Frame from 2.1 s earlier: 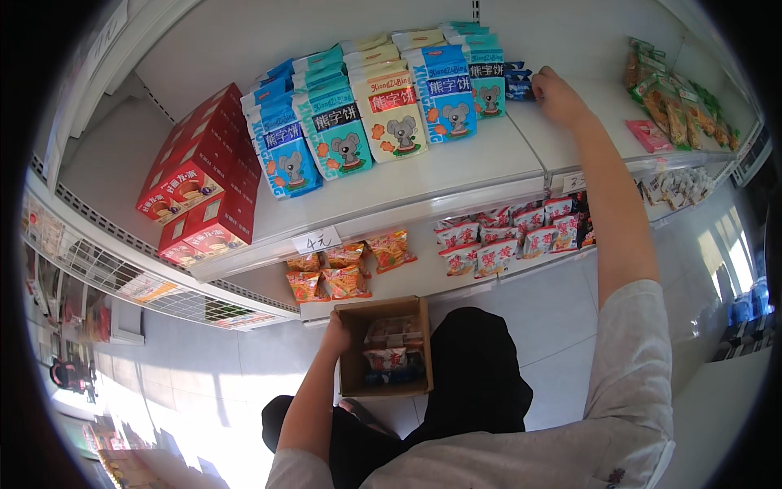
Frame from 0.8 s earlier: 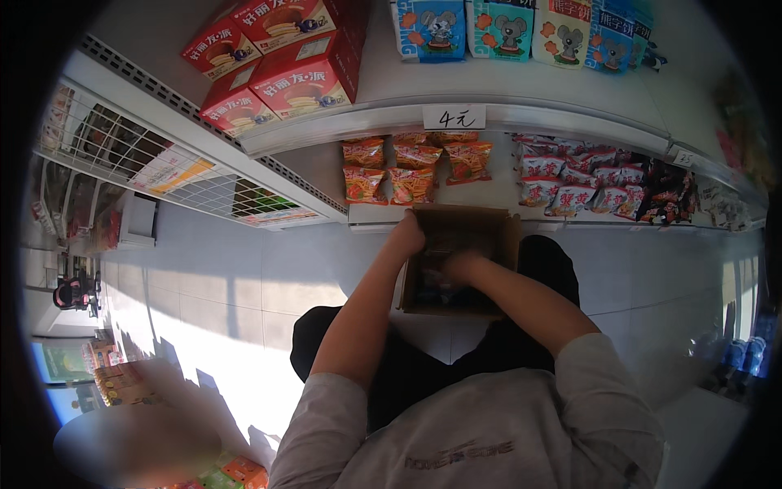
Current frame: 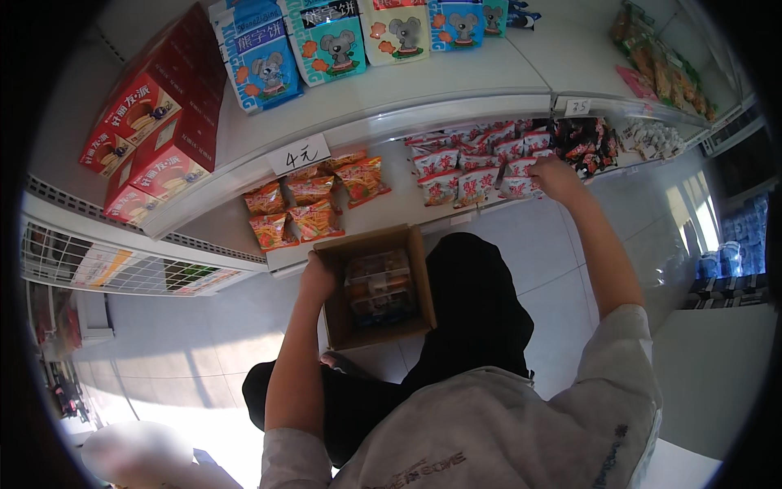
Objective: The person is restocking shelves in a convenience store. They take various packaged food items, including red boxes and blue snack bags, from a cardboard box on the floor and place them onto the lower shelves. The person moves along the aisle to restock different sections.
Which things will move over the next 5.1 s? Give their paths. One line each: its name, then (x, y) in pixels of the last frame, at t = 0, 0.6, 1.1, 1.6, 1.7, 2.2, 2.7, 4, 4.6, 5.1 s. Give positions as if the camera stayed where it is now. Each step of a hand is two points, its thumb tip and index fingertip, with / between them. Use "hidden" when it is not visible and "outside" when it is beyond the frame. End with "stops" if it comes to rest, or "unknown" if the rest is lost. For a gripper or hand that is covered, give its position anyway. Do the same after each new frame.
open cardboard box: (374, 287) (369, 291) (371, 293) (378, 292) (377, 292) (380, 288) (373, 291) (525, 261) (515, 249) (514, 248)
blue Oreo cookie pack: hidden hidden hidden hidden hidden hidden hidden (534, 238) (538, 216) (606, 170)
left hand: (328, 266)/(314, 255) (320, 267)/(308, 255) (322, 264)/(310, 254) (323, 271)/(311, 256) (324, 271)/(312, 256) (329, 273)/(318, 258) (323, 269)/(312, 254) (485, 249)/(475, 238) (477, 240)/(462, 233) (472, 235)/(459, 234)
right hand: (535, 178)/(532, 176) (522, 177)/(533, 159) (513, 204)/(532, 198) (395, 297)/(383, 284) (397, 315)/(385, 309) (399, 317)/(395, 313) (396, 322)/(397, 320) (538, 233)/(531, 230) (544, 204)/(536, 207) (612, 150)/(606, 150)

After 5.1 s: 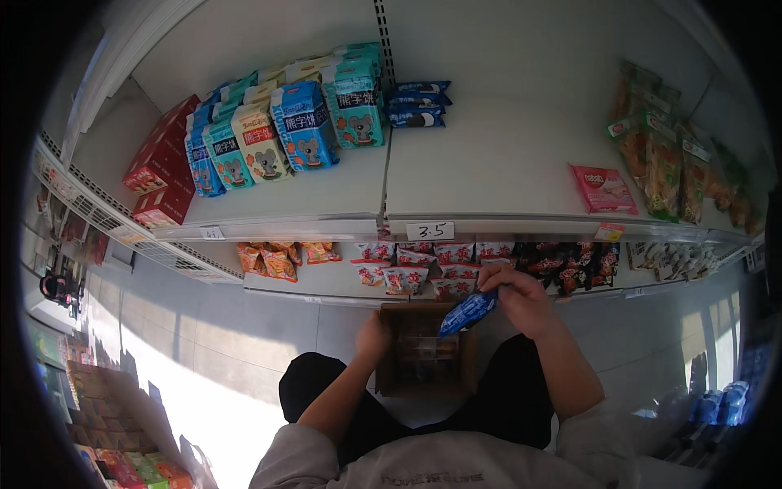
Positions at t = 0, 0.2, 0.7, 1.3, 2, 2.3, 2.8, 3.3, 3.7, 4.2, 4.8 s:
blue Oreo cookie pack: (469, 312) (498, 174) (434, 90) (477, 96) (466, 92) (472, 96) stops
right hand: (496, 288)/(483, 288) (532, 143)/(513, 141) (465, 86)/(462, 75) (485, 99)/(500, 85) (481, 81)/(487, 75) (466, 59)/(467, 37) (416, 360)/(420, 353) (417, 364)/(420, 358) (427, 369)/(429, 365) (434, 369)/(438, 364) (540, 241)/(537, 239)

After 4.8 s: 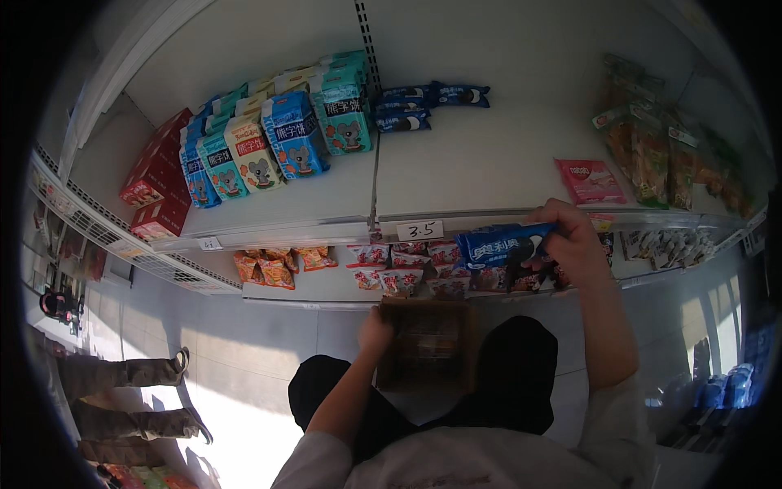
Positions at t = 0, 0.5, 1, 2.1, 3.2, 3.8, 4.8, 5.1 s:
open cardboard box: (425, 346) (425, 343) (428, 344) (430, 343) (474, 416) (630, 440) (762, 261) (762, 245)
blue Oreo cookie pack: (506, 247) (471, 114) (466, 105) (461, 104) (461, 104) hidden hidden hidden
white tray of assorted mochi: hidden hidden hidden hidden (443, 394) (559, 401) hidden hidden
left hand: (386, 317)/(378, 314) (384, 318)/(377, 312) (388, 318)/(378, 313) (390, 316)/(383, 311) (426, 423)/(423, 405) (589, 464)/(588, 419) (764, 286)/(756, 267) unknown
right hand: (534, 233)/(530, 231) (495, 104)/(495, 99) (485, 97)/(493, 93) (439, 328)/(440, 328) (463, 380)/(475, 361) (586, 377)/(567, 382) unknown

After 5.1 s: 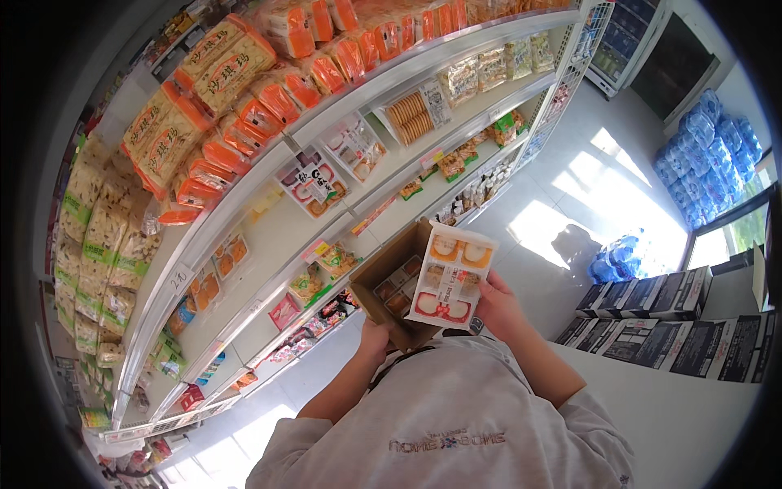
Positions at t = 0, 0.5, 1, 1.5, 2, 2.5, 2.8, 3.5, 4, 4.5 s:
open cardboard box: (397, 284) (383, 305) (377, 309) (387, 306) (391, 328) (398, 306) (402, 294) (416, 280) (413, 287) (394, 297)
white tray of assorted mochi: (452, 276) (418, 249) (404, 254) (386, 145) (373, 155) (371, 159) (377, 158) (359, 147) stops
left hand: (394, 322)/(389, 304) (397, 337)/(386, 322) (372, 339)/(364, 329) (372, 343)/(360, 335) (388, 371)/(376, 366) (391, 346)/(375, 342) (392, 334)/(375, 329) (400, 319)/(388, 312) (397, 332)/(384, 324) (382, 336)/(376, 326)
right hand: (481, 278)/(469, 265) (445, 234)/(427, 231) (425, 233)/(411, 235) (397, 122)/(392, 124) (378, 129)/(374, 125) (377, 151)/(381, 133) (383, 152)/(382, 143) (413, 293)/(402, 289) (432, 284)/(422, 283) (427, 253)/(411, 238)

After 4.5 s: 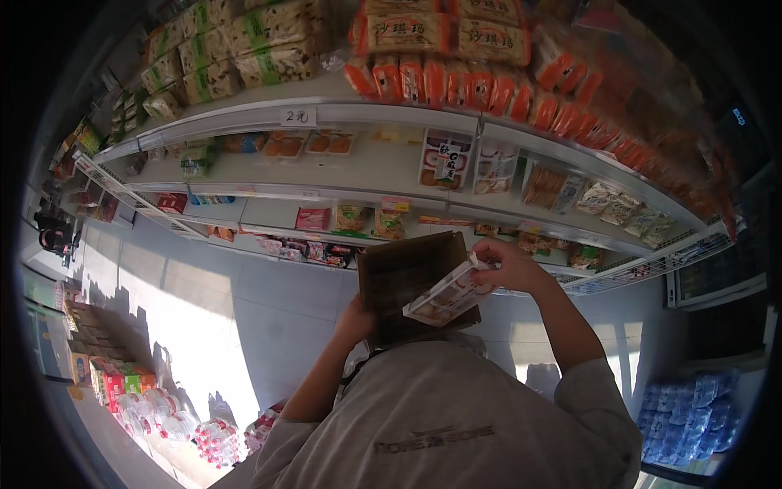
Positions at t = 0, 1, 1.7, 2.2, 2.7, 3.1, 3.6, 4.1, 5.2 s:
open cardboard box: (413, 287) (383, 300) (396, 290) (417, 291) (392, 285) (379, 294) (384, 291) (373, 297) (378, 295)
white tray of assorted mochi: (450, 292) (495, 177) (504, 177) stops
mochi tray with black lettering: hidden hidden hidden (396, 289) (391, 305) (415, 258) (453, 189) (442, 167) (457, 164)
left hand: (378, 304)/(378, 294) (354, 321)/(345, 313) (367, 304)/(361, 294) (366, 312)/(360, 287) (358, 307)/(350, 299) (355, 306)/(348, 294) (346, 310)/(340, 296) (338, 324)/(333, 307) (340, 320)/(336, 301)
right hand: (476, 280)/(474, 260) (498, 158)/(503, 139) (413, 273)/(409, 262) (393, 303)/(388, 291) (417, 307)/(420, 296) (433, 270)/(429, 264) (463, 203)/(466, 199) (453, 176)/(462, 172) (418, 192)/(419, 172)

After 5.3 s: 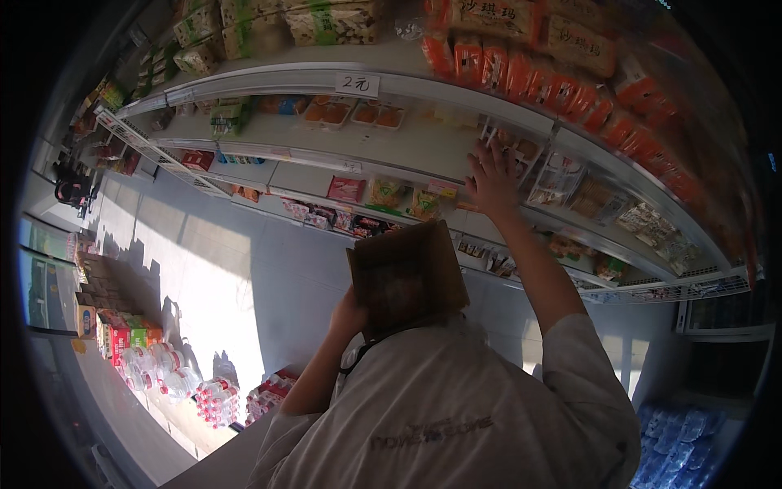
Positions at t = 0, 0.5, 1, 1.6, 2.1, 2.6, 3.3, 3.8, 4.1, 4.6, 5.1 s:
open cardboard box: (407, 280) (410, 281) (422, 289) (402, 275) (371, 271) (348, 276) (280, 262) (270, 258) (266, 259) (256, 266) (265, 245)
tray of orange cakes: hidden hidden (404, 282) (382, 309) (416, 238) (381, 212) (266, 203) (276, 131) (330, 101) (267, 107) (267, 107)
left hand: (367, 298)/(363, 277) (368, 299)/(363, 276) (369, 301)/(366, 268) (360, 290)/(360, 277) (348, 282)/(345, 267) (317, 304)/(307, 283) (253, 279)/(247, 260) (240, 276)/(239, 259) (239, 282)/(236, 266) (232, 289)/(229, 278) (230, 267)/(233, 252)
right hand: (469, 177)/(473, 158) (400, 291)/(392, 275) (399, 289)/(396, 272) (413, 320)/(416, 303) (451, 245)/(445, 242) (418, 207)/(405, 213) (330, 213)/(331, 206) (354, 125)/(369, 124) (383, 90)/(393, 97) (346, 118)/(356, 110) (276, 243)/(278, 234)

